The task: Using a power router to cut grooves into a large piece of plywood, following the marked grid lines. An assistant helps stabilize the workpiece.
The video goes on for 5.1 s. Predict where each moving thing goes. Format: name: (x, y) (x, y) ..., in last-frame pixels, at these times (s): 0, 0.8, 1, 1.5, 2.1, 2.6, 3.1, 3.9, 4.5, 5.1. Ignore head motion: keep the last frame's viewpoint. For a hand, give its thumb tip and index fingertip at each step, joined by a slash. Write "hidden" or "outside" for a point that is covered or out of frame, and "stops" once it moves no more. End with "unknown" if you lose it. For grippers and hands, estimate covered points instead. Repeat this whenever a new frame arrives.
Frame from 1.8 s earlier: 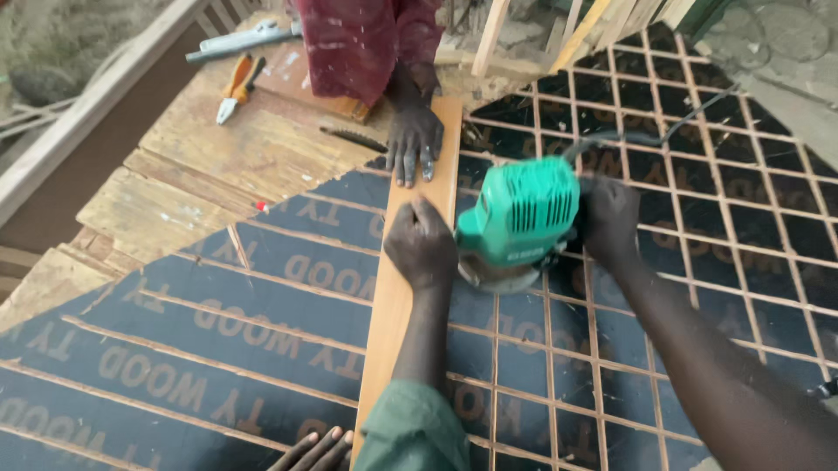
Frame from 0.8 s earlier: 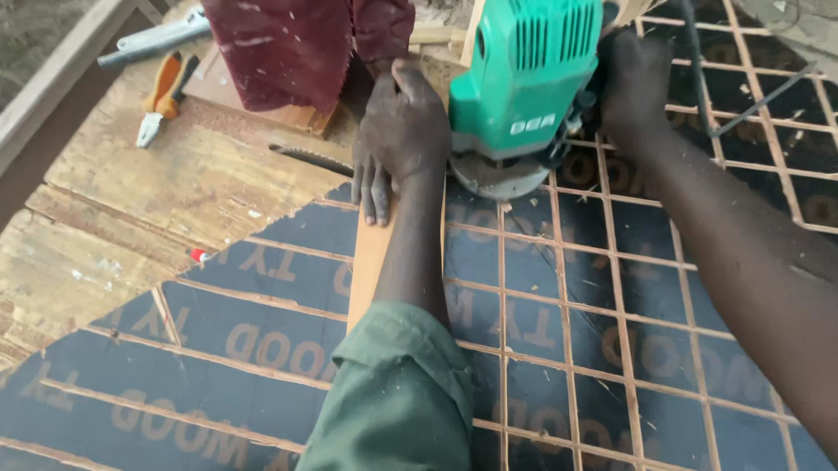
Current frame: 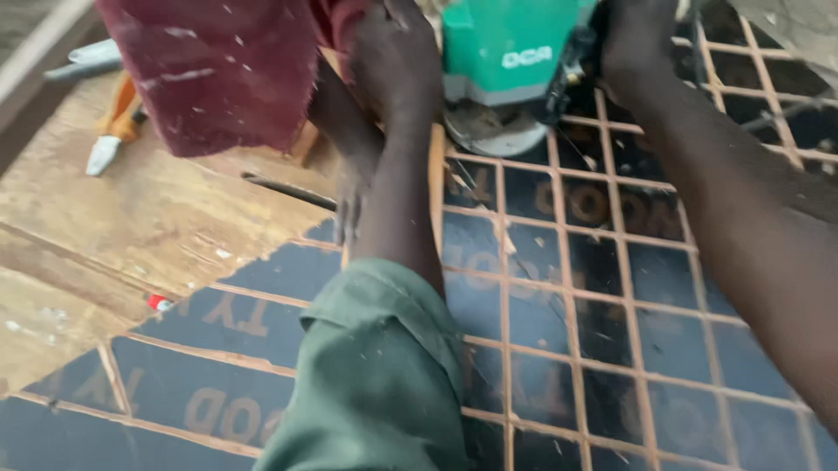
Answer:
green power router: (508, 63) (554, 241) (561, 402) outside hidden outside outside (542, 138) (536, 59) (601, 295)
left hand: (393, 1)/(399, 22) (368, 196)/(384, 211) (354, 355)/(366, 338) outside outside outside outside (400, 101)/(411, 112) (411, 20)/(413, 50) (435, 234)/(439, 248)
right hand: outside/(614, 34) (701, 213)/(699, 251) (715, 356)/(689, 361) outside unknown

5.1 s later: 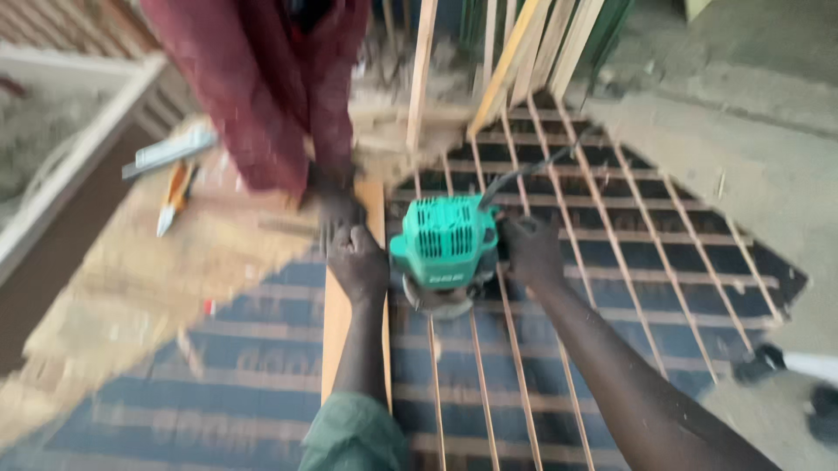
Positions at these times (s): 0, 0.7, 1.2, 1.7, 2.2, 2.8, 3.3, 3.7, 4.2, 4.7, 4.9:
green power router: (445, 249) (491, 418) (500, 408) (512, 411) (498, 406) (488, 419) (477, 401) (474, 392) (422, 316) (377, 203) (372, 202)
black grooved plywood sheet: (426, 347) (426, 347) (426, 347) (431, 346) (417, 352) (398, 368) stops
left hand: (355, 225)/(362, 234) (377, 430)/(395, 438) (393, 430)/(420, 446) (420, 444)/(437, 460) (387, 428)/(400, 456) (372, 425)/(378, 457) (370, 396)/(387, 406) (368, 394)/(384, 408) (320, 325)/(337, 333) (289, 203)/(313, 215) (289, 200)/(306, 217)
right hand: (501, 215)/(505, 230) (550, 379)/(536, 356) (673, 432)/(663, 460) (669, 401)/(650, 405) (657, 390)/(650, 392) (655, 434)/outside (553, 355)/(537, 337) (532, 346)/(522, 358) (480, 272)/(472, 283) (426, 170)/(427, 189) (415, 169)/(418, 192)

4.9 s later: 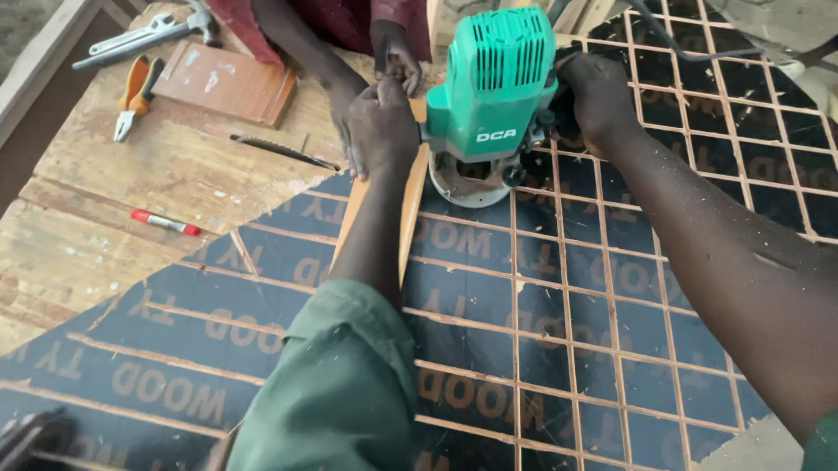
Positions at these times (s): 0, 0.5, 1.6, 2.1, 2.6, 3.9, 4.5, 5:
green power router: (490, 102) (480, 110) (479, 131) (479, 131) (482, 133) (478, 256) (474, 432) (481, 441)
left hand: (384, 90)/(400, 116) (381, 79)/(394, 97) (390, 104)/(397, 128) (388, 105)/(395, 129) (391, 106)/(400, 121) (380, 229)/(382, 250) (365, 401)/(366, 416) (364, 429)/(379, 437)
right hand: (557, 61)/(553, 94) (562, 88)/(580, 116) (553, 113)/(566, 140) (553, 109)/(559, 141) (551, 116)/(558, 143) (553, 243)/(573, 273) (561, 416)/(578, 445) (568, 416)/(575, 448)

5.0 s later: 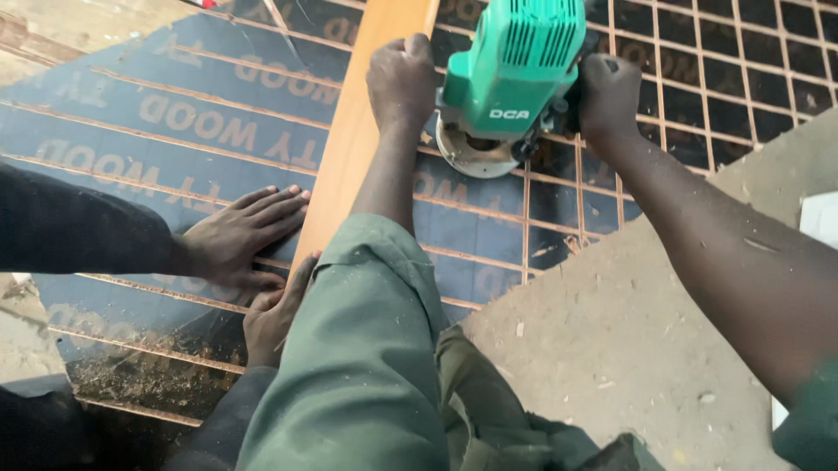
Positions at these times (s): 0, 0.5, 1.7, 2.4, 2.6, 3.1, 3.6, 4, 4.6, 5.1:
green power router: (511, 81) (508, 80) (512, 81) (515, 73) (521, 86) (525, 204) (522, 220) (518, 224) (512, 213) (516, 219)
long light wooden guide plank: (350, 147) (350, 147) (389, 164) (401, 158) (401, 158) (401, 158) (401, 158) (388, 205) (401, 113) (401, 113)
left hand: (410, 46)/(419, 77) (409, 50)/(406, 77) (361, 285)/(344, 322) (415, 13)/(440, 61) (415, 38)/(429, 85) (407, 160)/(403, 197) (411, 310)/(397, 295) outside (395, 360)/(401, 349) (400, 166)/(404, 163)
right hand: (587, 65)/(591, 93) (582, 62)/(598, 92) (591, 60)/(613, 88) (589, 46)/(602, 81) (590, 51)/(606, 94) (597, 178)/(592, 213) (588, 208)/(592, 233) (586, 198)/(605, 246) (584, 220)/(595, 246) (584, 216)/(596, 259)

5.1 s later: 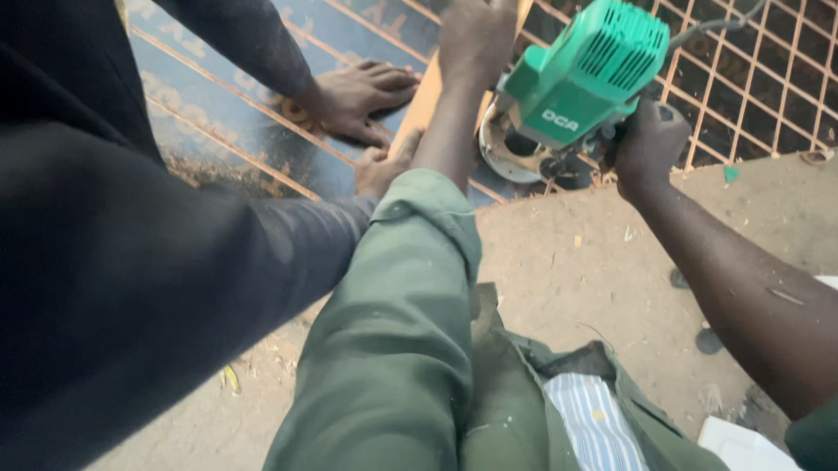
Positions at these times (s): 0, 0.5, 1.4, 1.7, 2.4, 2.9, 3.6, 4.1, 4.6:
green power router: (576, 89) (579, 88) (571, 84) (585, 76) outside outside outside outside (582, 100)
left hand: (494, 16)/(498, 16) outside/(492, 45) outside/(497, 42) outside/(514, 26) outside outside outside outside (488, 43)/(494, 28)
right hand: (636, 95)/(634, 133) (645, 106)/(639, 131) (655, 78)/(632, 94) (652, 94)/(635, 100) outside outside outside outside (664, 93)/(655, 103)

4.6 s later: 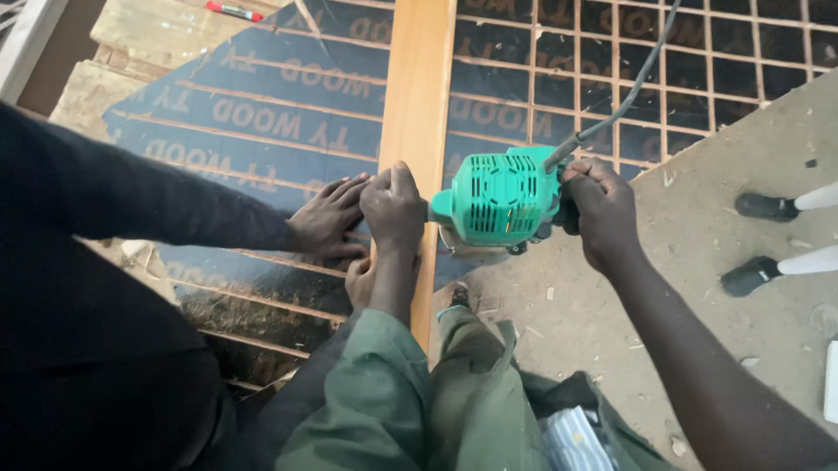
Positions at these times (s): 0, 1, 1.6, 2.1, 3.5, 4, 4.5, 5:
green power router: (498, 201) (494, 287) (499, 237) (503, 162) outside outside outside outside
left hand: (402, 182)/(402, 169) (399, 248)/(399, 238) (399, 203)/(417, 226) (401, 138)/(415, 164) outside outside outside outside
right hand: (568, 174)/(565, 181) (567, 266)/(559, 283) (567, 219)/(559, 233) (576, 147)/(569, 152) outside outside outside outside

